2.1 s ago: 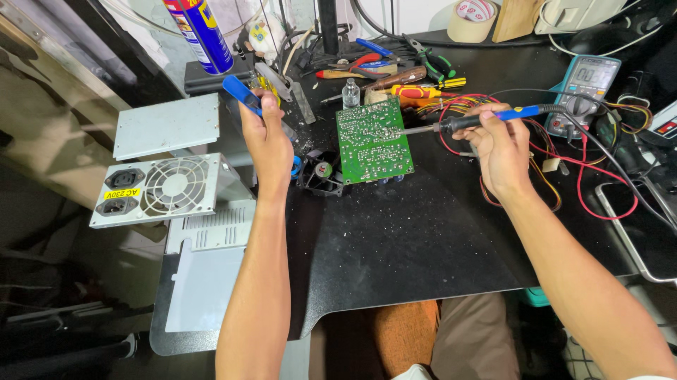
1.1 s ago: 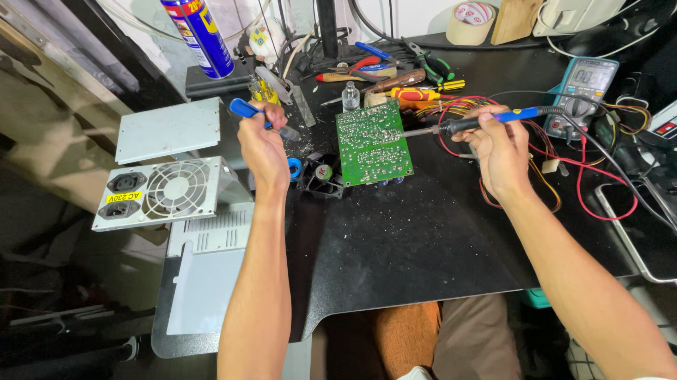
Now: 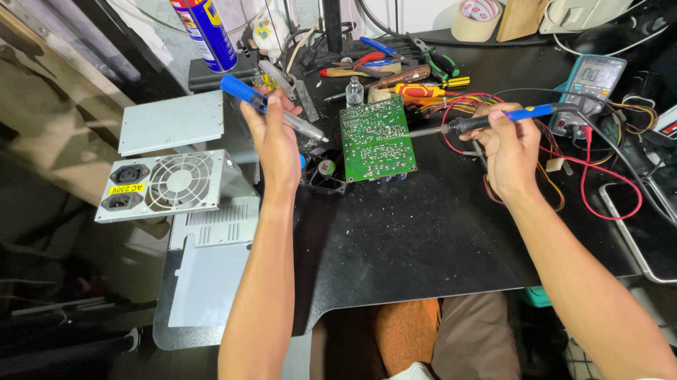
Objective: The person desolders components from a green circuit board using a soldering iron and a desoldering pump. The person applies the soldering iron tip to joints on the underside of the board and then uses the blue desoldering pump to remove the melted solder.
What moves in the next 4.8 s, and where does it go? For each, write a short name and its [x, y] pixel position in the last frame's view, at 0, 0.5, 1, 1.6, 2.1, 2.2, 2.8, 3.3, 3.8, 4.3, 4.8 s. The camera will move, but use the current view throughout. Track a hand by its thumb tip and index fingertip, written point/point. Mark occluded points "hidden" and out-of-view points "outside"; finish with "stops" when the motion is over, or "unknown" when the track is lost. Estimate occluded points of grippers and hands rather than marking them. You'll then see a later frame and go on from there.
blue and silver desoldering pump: [275, 110] [323, 116] [334, 120] [336, 122] [333, 123] [332, 123] [334, 124] [341, 126] [353, 126] [345, 128] [344, 128]
blue and black soldering iron: [484, 121] [483, 127] [480, 129] [480, 134] [477, 142] stops
left hand: [272, 100]/[266, 90] [318, 106]/[316, 99] [333, 112]/[330, 105] [334, 113]/[328, 106] [328, 113]/[325, 108] [328, 113]/[325, 108] [333, 115]/[327, 108] [344, 117]/[336, 110] [364, 121]/[354, 113] [350, 120]/[341, 115] [350, 120]/[340, 115]
right hand: [496, 111]/[488, 113] [493, 114]/[486, 117] [486, 119]/[482, 121] [485, 124]/[484, 125] [483, 134]/[481, 136] [483, 135]/[483, 137] [483, 140]/[482, 140] [482, 140]/[482, 141] [485, 138]/[485, 140] stops

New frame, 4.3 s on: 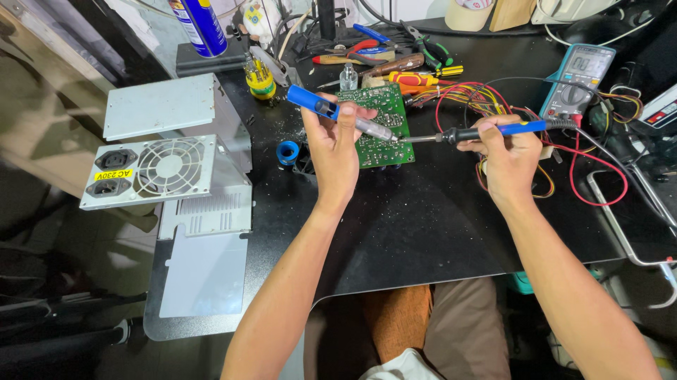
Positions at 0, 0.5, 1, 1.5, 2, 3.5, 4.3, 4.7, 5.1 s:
blue and silver desoldering pump: [342, 115] [340, 116] [346, 115] [356, 114] [269, 103] [266, 99] [317, 110] [322, 107] [326, 109]
blue and black soldering iron: [476, 133] [475, 133] [477, 132] [479, 131] [485, 124] [475, 109] [480, 103] [457, 88] [457, 95]
left hand: [347, 106]/[338, 101] [347, 107]/[336, 102] [356, 108]/[345, 104] [370, 110]/[359, 100] [223, 100]/[273, 96] [266, 93]/[275, 88] [309, 99]/[313, 93] [317, 98]/[316, 90] [324, 100]/[323, 95]
right hand: [486, 125]/[483, 126] [485, 125]/[482, 126] [484, 124]/[482, 126] [488, 123]/[484, 125] [499, 115]/[497, 115] [488, 94]/[483, 99] [496, 88]/[490, 91] [469, 69]/[463, 72] [470, 75]/[464, 78]

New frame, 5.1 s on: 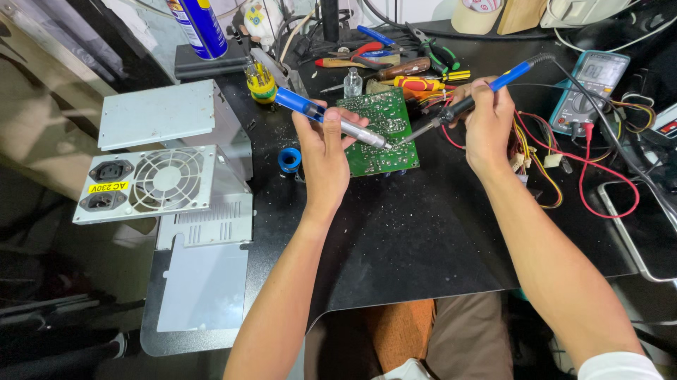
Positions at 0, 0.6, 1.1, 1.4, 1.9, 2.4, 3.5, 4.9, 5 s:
blue and silver desoldering pump: [330, 119] [333, 122] [334, 122] [335, 122] [336, 122] [335, 122] [354, 131] [263, 118] [262, 118]
left hand: [328, 111]/[326, 105] [333, 113]/[329, 107] [336, 114]/[331, 107] [338, 113]/[332, 107] [338, 114]/[332, 107] [338, 116]/[332, 107] [363, 128]/[353, 120] [219, 109]/[261, 112] [225, 108]/[258, 110]
right hand: [479, 83]/[473, 86] [482, 90]/[476, 92] [481, 91]/[474, 94] [478, 93]/[474, 97] [478, 94]/[473, 99] [478, 94]/[471, 99] [478, 96]/[470, 102] [489, 93]/[481, 99] [493, 92]/[485, 99]

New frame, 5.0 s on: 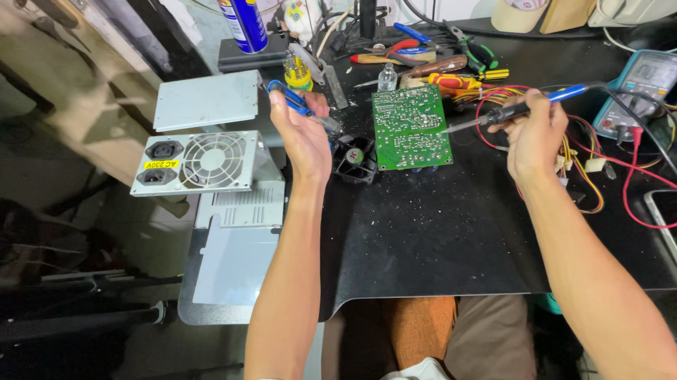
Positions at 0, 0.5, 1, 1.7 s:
blue and silver desoldering pump: [303, 108] [299, 105] [319, 100] [369, 109]
left hand: [270, 97]/[300, 100] [301, 102]/[310, 104] [325, 92]/[327, 87] [372, 106]/[365, 91]

